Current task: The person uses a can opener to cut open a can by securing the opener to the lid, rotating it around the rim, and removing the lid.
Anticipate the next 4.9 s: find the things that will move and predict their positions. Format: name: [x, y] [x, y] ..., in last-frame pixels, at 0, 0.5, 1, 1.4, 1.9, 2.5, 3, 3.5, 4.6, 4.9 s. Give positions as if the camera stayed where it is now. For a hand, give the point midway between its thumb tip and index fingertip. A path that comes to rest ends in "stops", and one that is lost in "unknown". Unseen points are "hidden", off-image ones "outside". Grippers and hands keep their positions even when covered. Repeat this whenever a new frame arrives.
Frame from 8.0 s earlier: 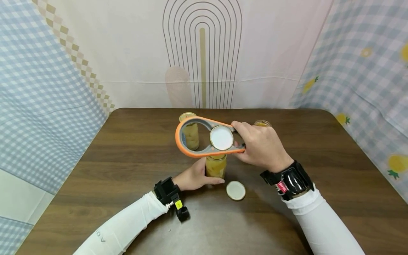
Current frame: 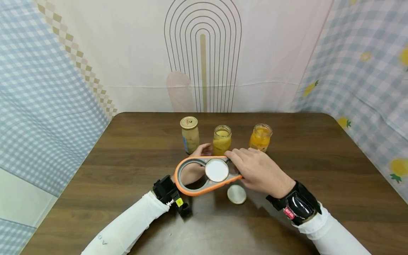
orange and gray jar opener: [209, 174] [209, 173] [212, 177] [211, 181] [213, 182] [212, 187] [212, 188] stops
round jar lid with white inside: [217, 170] [217, 169] [219, 173] [218, 176] [218, 179] [217, 182] [216, 184] [214, 186] stops
left hand: [214, 152] [211, 161] [207, 164] [204, 164] [202, 162] stops
right hand: [233, 161] [231, 159] [232, 164] [229, 166] [231, 169] [229, 173] [229, 173] stops

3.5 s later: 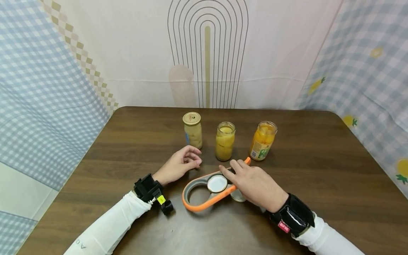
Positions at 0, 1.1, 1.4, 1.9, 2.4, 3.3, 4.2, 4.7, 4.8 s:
round jar lid with white inside: [217, 183] [215, 184] [216, 184] [217, 186] [217, 188] [218, 192] stops
left hand: [202, 157] [202, 158] [202, 159] [202, 159] [202, 159] [199, 157] [191, 149] [189, 143] [190, 142]

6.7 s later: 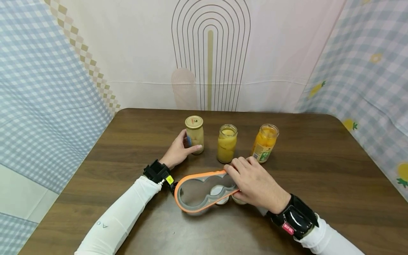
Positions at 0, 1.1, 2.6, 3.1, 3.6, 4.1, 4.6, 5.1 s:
jar of pale fruit with gold lid: [195, 135] [194, 141] [193, 145] [193, 145] [193, 146] [193, 148] [193, 151] [192, 154]
left hand: [198, 136] [199, 143] [198, 148] [198, 148] [199, 148] [199, 152] [198, 155] [198, 158]
right hand: [231, 179] [232, 180] [233, 180] [234, 180] [234, 182] [236, 179] [240, 178] [237, 173]

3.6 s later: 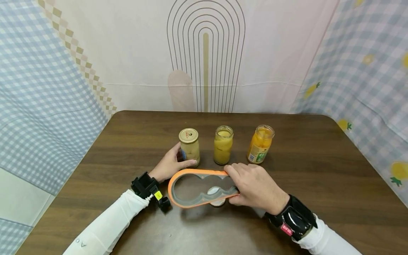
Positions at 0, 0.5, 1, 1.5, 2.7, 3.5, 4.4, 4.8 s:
orange and gray jar opener: [205, 186] [205, 183] [206, 189] [203, 186] [194, 165] [189, 150] stops
jar of pale fruit with gold lid: [189, 147] [190, 150] [189, 153] [189, 156] [190, 158] [190, 158] [193, 160] [194, 161]
left hand: [195, 150] [196, 154] [195, 157] [195, 160] [198, 164] [201, 161] [202, 163] [203, 164]
right hand: [231, 183] [232, 180] [237, 179] [233, 174] [228, 154] [221, 144] stops

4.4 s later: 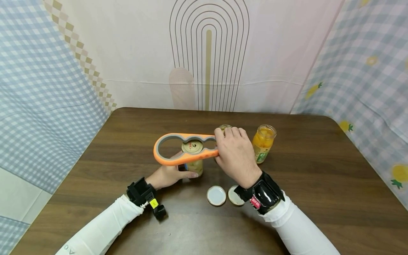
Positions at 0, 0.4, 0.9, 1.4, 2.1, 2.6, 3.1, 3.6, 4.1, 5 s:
right hand: [221, 141] [222, 141] [222, 142] [222, 145] [222, 146] [218, 150] [218, 150] [216, 152] [215, 157] [214, 157]

